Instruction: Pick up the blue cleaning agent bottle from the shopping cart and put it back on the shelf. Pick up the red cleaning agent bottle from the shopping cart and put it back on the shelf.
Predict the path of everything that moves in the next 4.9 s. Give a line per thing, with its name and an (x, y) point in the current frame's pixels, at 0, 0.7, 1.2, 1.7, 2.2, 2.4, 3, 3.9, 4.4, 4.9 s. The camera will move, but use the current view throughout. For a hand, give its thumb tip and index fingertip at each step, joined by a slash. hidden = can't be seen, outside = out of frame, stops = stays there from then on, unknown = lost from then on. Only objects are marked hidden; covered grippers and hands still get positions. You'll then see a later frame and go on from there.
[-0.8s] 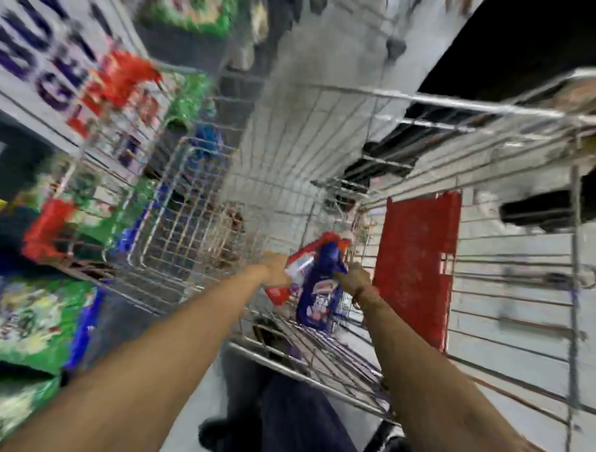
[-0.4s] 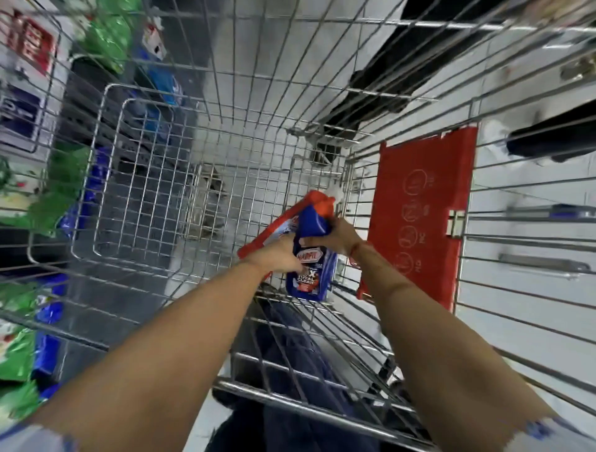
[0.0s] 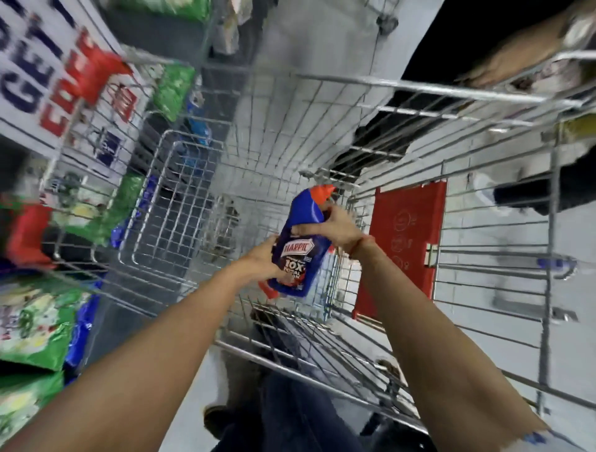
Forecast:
blue Harpic bottle with orange cap: (301, 244) outside hidden hidden hidden hidden outside hidden hidden hidden
red Harpic bottle with white cap: (269, 289) (269, 289) (269, 289) (269, 289) (269, 289) (269, 289) (269, 289) (291, 261) (301, 256) (291, 230)
left hand: (293, 282)/(291, 248) outside unknown

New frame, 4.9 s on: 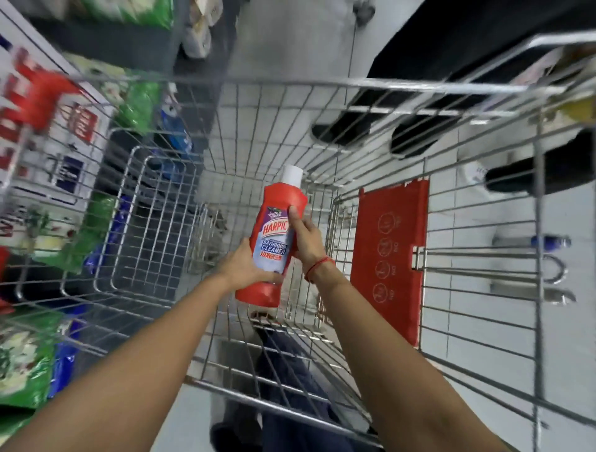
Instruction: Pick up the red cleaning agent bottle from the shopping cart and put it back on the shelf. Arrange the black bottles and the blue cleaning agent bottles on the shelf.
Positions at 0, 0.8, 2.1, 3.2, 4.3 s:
red Harpic bottle with white cap: (274, 240) outside outside outside outside

